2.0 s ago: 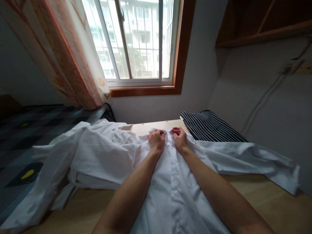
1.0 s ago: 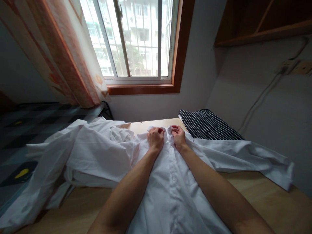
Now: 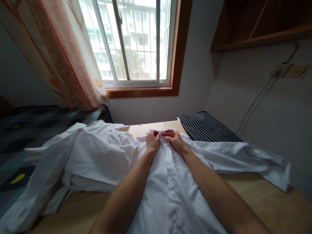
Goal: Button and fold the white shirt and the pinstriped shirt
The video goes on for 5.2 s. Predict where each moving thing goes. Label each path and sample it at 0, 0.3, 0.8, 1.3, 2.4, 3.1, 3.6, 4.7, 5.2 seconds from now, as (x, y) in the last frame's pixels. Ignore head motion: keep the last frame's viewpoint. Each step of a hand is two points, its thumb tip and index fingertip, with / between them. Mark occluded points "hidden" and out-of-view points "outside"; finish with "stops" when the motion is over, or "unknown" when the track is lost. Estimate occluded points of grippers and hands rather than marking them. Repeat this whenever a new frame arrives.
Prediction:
white button-up shirt: (170, 177) (170, 177) (171, 178) (172, 177) (171, 177) (171, 178) (172, 177) (170, 198) (175, 198)
left hand: (160, 133)/(161, 134) (162, 134)/(163, 135) (163, 134)/(163, 135) (161, 133)/(162, 135) (163, 135)/(166, 135) (163, 134)/(162, 134) (160, 134)/(163, 134) (159, 139)/(159, 139) (172, 156)/(169, 153)
right hand: (166, 137)/(166, 132) (162, 133)/(167, 132) (167, 134)/(166, 132) (168, 135)/(167, 131) (166, 135)/(166, 133) (165, 135)/(167, 134) (167, 133)/(173, 131) (176, 176)/(172, 175) unknown

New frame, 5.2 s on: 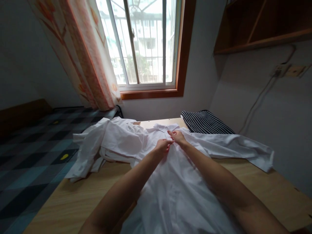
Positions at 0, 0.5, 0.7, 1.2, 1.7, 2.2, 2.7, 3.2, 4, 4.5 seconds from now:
left hand: (173, 142)/(171, 140) (168, 140)/(172, 138) (168, 137)/(169, 135) (168, 135)/(169, 135) (168, 135)/(170, 134) (168, 135)/(169, 134) (168, 135)/(169, 133) (167, 135)/(169, 134) (167, 135)/(167, 134) (165, 134)/(166, 133)

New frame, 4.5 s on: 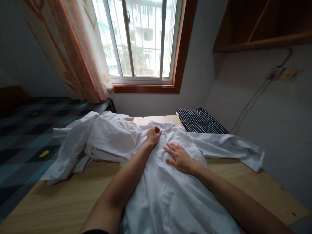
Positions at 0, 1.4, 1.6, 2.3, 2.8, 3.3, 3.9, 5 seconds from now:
white button-up shirt: (167, 169) (173, 176) stops
left hand: (159, 132)/(160, 131) (152, 161)/(153, 163) (145, 159)/(146, 163) (162, 150)/(162, 151) (164, 144)/(165, 145) (166, 145)/(165, 143) (168, 146)/(163, 143) (165, 143)/(162, 141)
right hand: (166, 158)/(163, 147) (192, 173)/(192, 174) (192, 174)/(193, 174) (169, 149)/(169, 148) (168, 143)/(167, 143) (167, 143)/(166, 142) (167, 144)/(167, 143) (166, 144)/(165, 145)

